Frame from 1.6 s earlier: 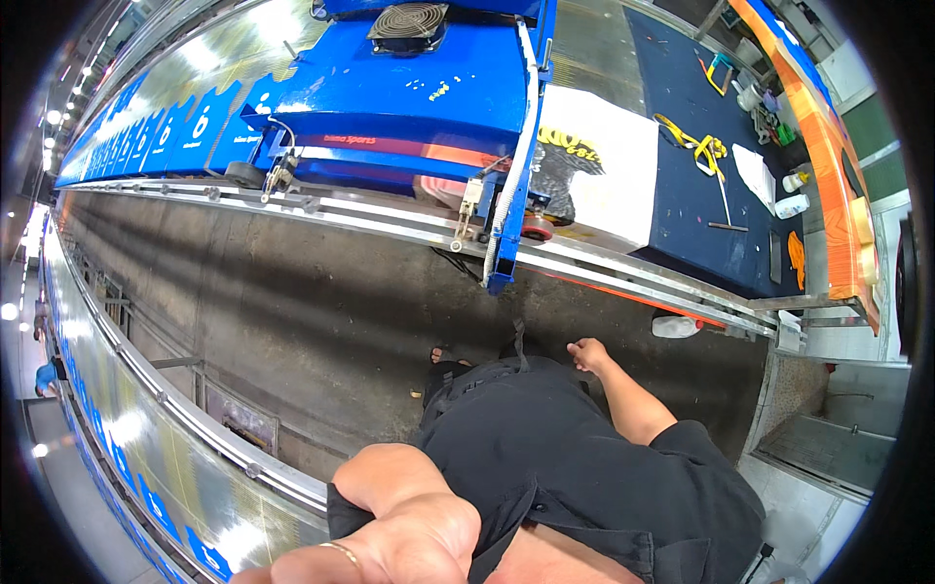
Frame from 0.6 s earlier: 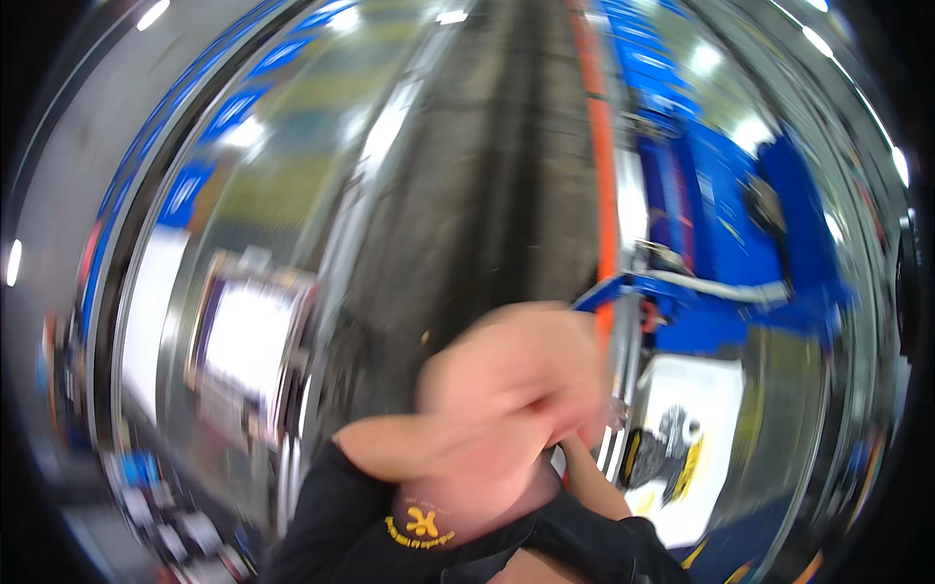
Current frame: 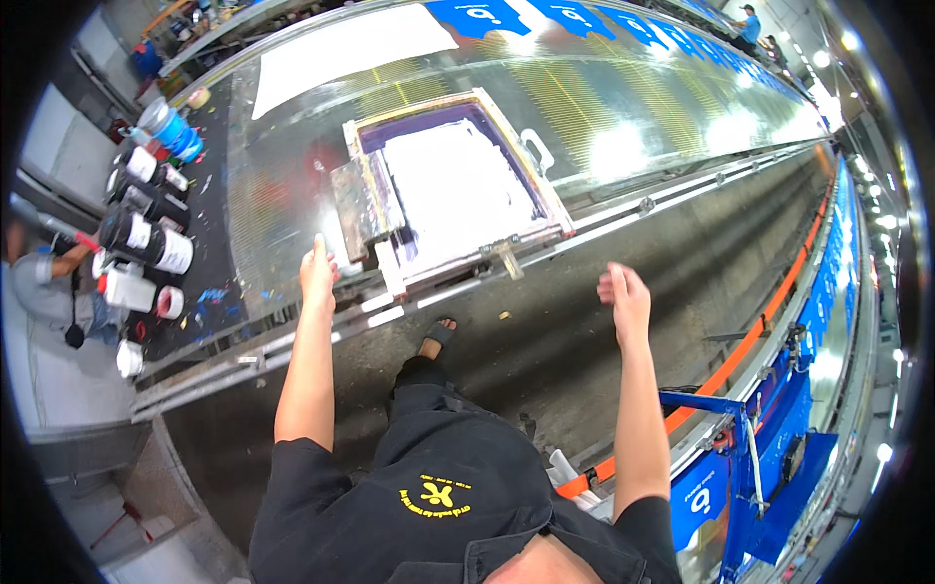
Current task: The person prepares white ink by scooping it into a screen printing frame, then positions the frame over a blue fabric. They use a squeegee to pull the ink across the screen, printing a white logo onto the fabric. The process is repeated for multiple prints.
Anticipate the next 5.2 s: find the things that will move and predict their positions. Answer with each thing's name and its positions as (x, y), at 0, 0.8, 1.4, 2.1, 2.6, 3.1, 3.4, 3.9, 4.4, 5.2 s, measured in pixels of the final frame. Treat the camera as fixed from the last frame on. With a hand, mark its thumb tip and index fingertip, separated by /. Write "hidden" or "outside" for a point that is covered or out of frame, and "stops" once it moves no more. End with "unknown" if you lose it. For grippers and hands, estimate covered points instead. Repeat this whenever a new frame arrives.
wooden screen printing frame with purple mesh: (456, 187) (478, 150) (712, 499) outside (567, 564) (576, 571) (575, 568) (575, 563) stops
ink-stained squeegee: (362, 204) (355, 139) (770, 365) (643, 551) (671, 570) (582, 560) (580, 561) outside outside outside
left hand: (316, 235)/(327, 248) (350, 166)/(337, 160) (762, 356)/(747, 339) (661, 540)/(641, 543) (668, 556)/(666, 555) (607, 539)/(599, 556) (586, 550)/(596, 550) outside outside outside
right hand: (614, 267)/(606, 268) (579, 157)/(552, 203) (669, 579)/(665, 578) outside outside outside outside stops

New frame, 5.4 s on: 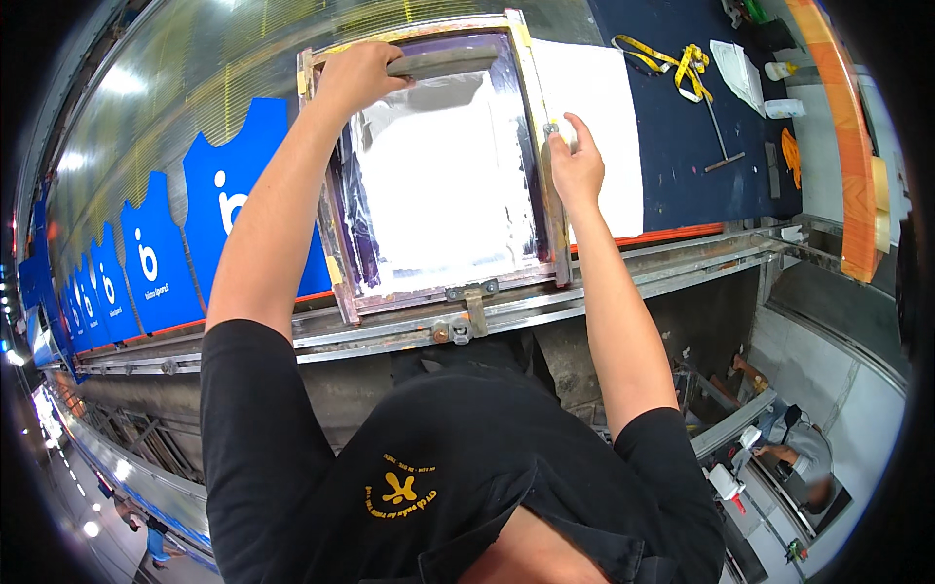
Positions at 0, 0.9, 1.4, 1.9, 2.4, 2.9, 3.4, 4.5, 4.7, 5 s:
ink-stained squeegee: (432, 63) (434, 81) (426, 49) (434, 159) (451, 289) (424, 59) (441, 222) (447, 216) (441, 124) (428, 58)
left hand: (414, 82)/(396, 67) (411, 100)/(390, 88) (397, 77)/(379, 60) (403, 178)/(386, 168) (413, 325)/(420, 288) (399, 88)/(378, 70) (409, 236)/(396, 220) (424, 239)/(413, 217) (412, 154)/(396, 128) (402, 82)/(390, 60)
right hand: (554, 139)/(565, 120) (554, 135)/(566, 117) (464, 53)/(485, 32) (466, 164)/(483, 152) (505, 304)/(493, 281) (454, 72)/(476, 55) (477, 221)/(488, 201) (479, 191)/(494, 180) (569, 107)/(578, 109) (554, 119)/(557, 124)

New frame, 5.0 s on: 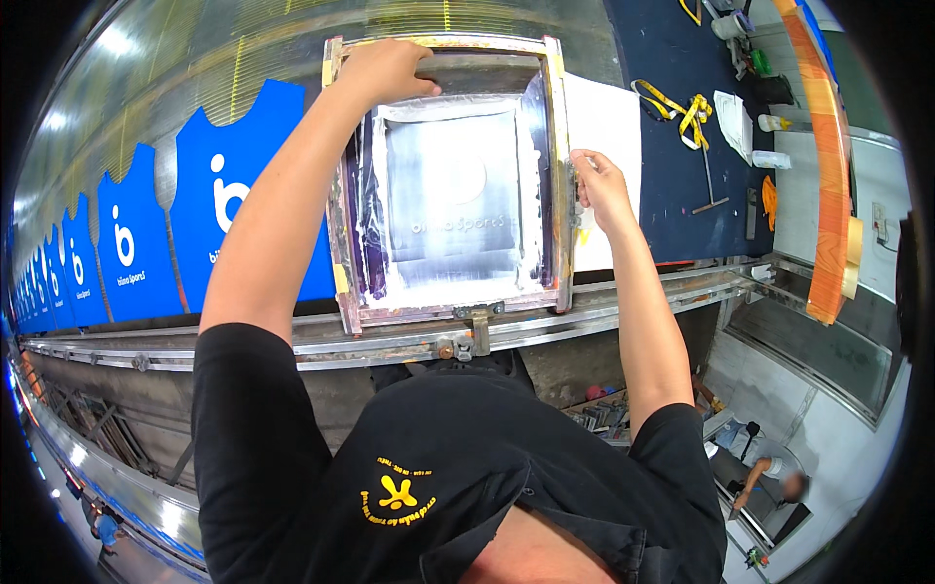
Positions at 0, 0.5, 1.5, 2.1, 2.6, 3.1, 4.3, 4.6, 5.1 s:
wooden screen printing frame with purple mesh: (450, 187) (454, 187) (248, 206) (225, 218) (225, 218) (225, 218) (225, 218) (225, 218) (264, 207)
ink-stained squeegee: (465, 73) (456, 278) (230, 167) (239, 105) (248, 300) (229, 143) (239, 278) (257, 267) (241, 130)
left hand: (435, 93)/(424, 66) (408, 304)/(428, 272) (208, 189)/(204, 176) (222, 133)/(217, 110) (225, 319)/(225, 300) (210, 174)/(201, 154) (229, 290)/(214, 277) (240, 290)/(235, 267) (216, 157)/(215, 131)
right hand: (571, 154)/(570, 157) (585, 129)/(583, 131) (351, 162)/(368, 160) (254, 119)/(269, 99) (285, 318)/(270, 301) (246, 157)/(265, 136) (261, 277)/(271, 265) (271, 277)/(298, 253) (364, 173)/(384, 174)

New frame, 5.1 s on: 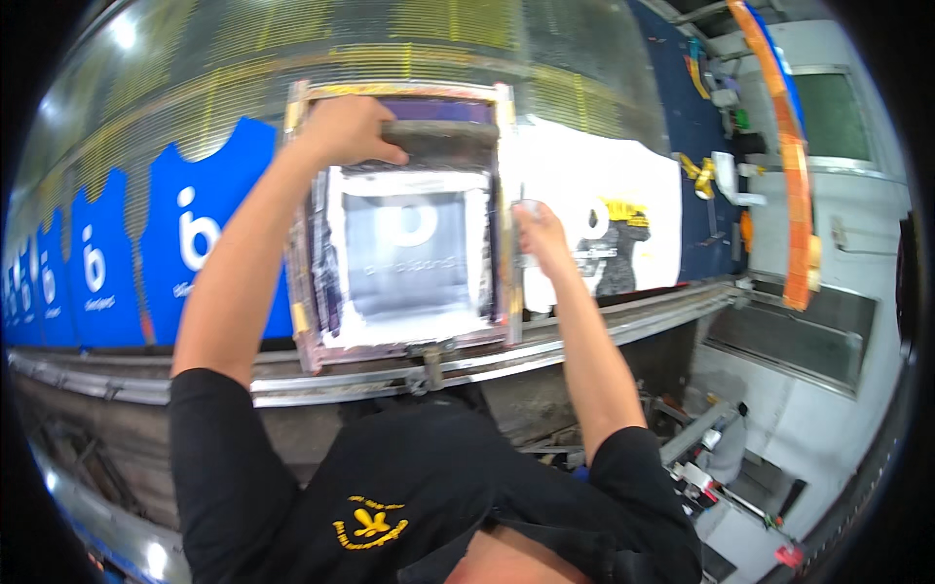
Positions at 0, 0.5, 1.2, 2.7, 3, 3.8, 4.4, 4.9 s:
wooden screen printing frame with purple mesh: (405, 226) (405, 224) (244, 235) (192, 259) stops
ink-stained squeegee: (431, 143) (414, 209) (267, 328) (209, 302) (218, 371) (207, 265) (205, 155) (221, 304)
left hand: (399, 162)/(382, 135) (378, 226)/(378, 212) (228, 347)/(236, 323) (190, 312)/(185, 303) (197, 388)/(195, 364) (192, 279)/(180, 267) (187, 180)/(177, 165) (206, 328)/(198, 305)
right hand: (515, 206)/(518, 209) (530, 184)/(533, 175) (378, 192)/(382, 185) (237, 308)/(233, 296) (257, 385)/(244, 375) (234, 272)/(233, 257) (223, 163)/(240, 148) (238, 320)/(262, 300)

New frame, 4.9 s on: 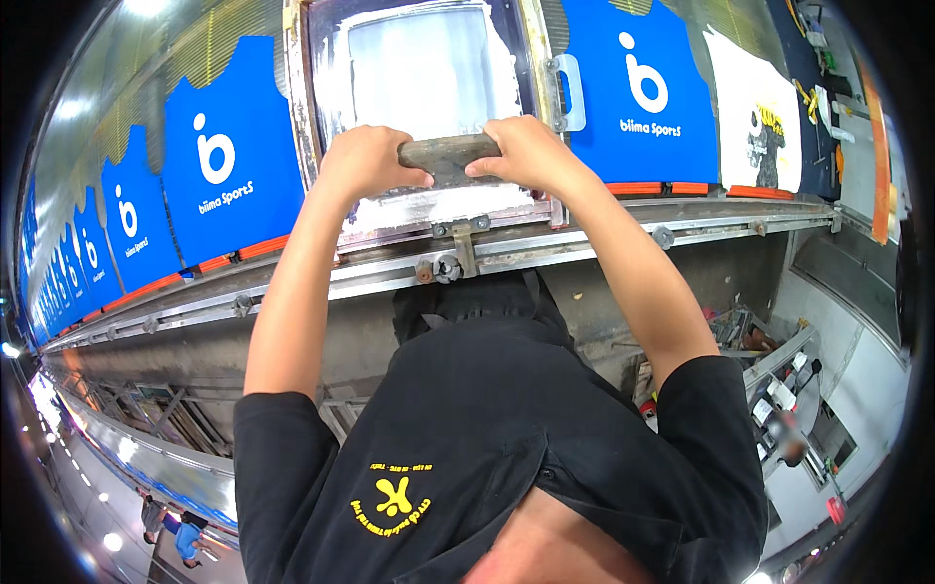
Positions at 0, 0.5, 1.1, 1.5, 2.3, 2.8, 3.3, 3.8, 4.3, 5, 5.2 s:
wooden screen printing frame with purple mesh: (424, 102) (424, 102) (422, 90) (315, 115) (240, 163) (207, 174) stops
ink-stained squeegee: (446, 159) (442, 22) (442, 188) (346, 212) (213, 93) (216, 66) (238, 244) (214, 123) (224, 197) (222, 113) (232, 221)
left hand: (424, 188)/(403, 165) (410, 45)/(393, 26) (400, 209)/(402, 184) (306, 241)/(311, 210) (193, 117)/(184, 112) (204, 94)/(197, 83) (225, 267)/(219, 245) (201, 148)/(193, 135) (212, 213)/(202, 204) (210, 137)/(200, 129) (220, 231)/(210, 223)
right hand: (472, 175)/(501, 154) (576, 62)/(587, 67) (568, 32)/(566, 39) (483, 34)/(484, 36) (329, 98)/(346, 95) (234, 70)/(248, 52) (269, 254)/(253, 241) (228, 126)/(240, 102) (247, 196)/(244, 181) (239, 118)/(249, 99) (259, 224)/(255, 209)

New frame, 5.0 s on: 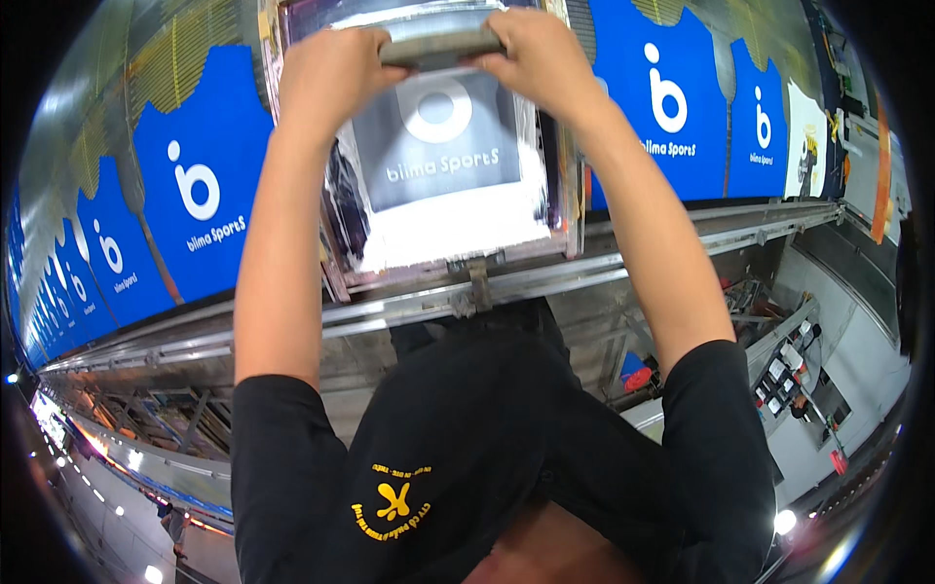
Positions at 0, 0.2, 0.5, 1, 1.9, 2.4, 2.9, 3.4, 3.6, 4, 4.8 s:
wooden screen printing frame with purple mesh: (431, 134) (431, 134) (431, 134) (432, 120) (402, 132) (218, 175) (222, 184) (199, 206) stops
ink-stained squeegee: (438, 47) (454, 195) (459, 184) (449, 31) (439, 234) (241, 276) (183, 154) (182, 86) (191, 113) (240, 275) (190, 116)
left hand: (407, 74)/(379, 60) (428, 208)/(408, 196) (445, 219)/(419, 188) (411, 63)/(391, 36) (394, 265)/(399, 235) (218, 305)/(210, 284) (166, 180)/(158, 171) (174, 117)/(164, 105) (179, 143)/(168, 133) (222, 300)/(217, 278) (180, 145)/(168, 135)
right hand: (473, 62)/(498, 44) (494, 203)/(506, 185) (488, 201)/(510, 168) (579, 78)/(587, 75) (590, 38)/(585, 38) (314, 113)/(331, 103) (308, 122)/(328, 110) (199, 81)/(214, 58) (209, 120)/(224, 95) (277, 281)/(260, 272) (208, 123)/(222, 99)

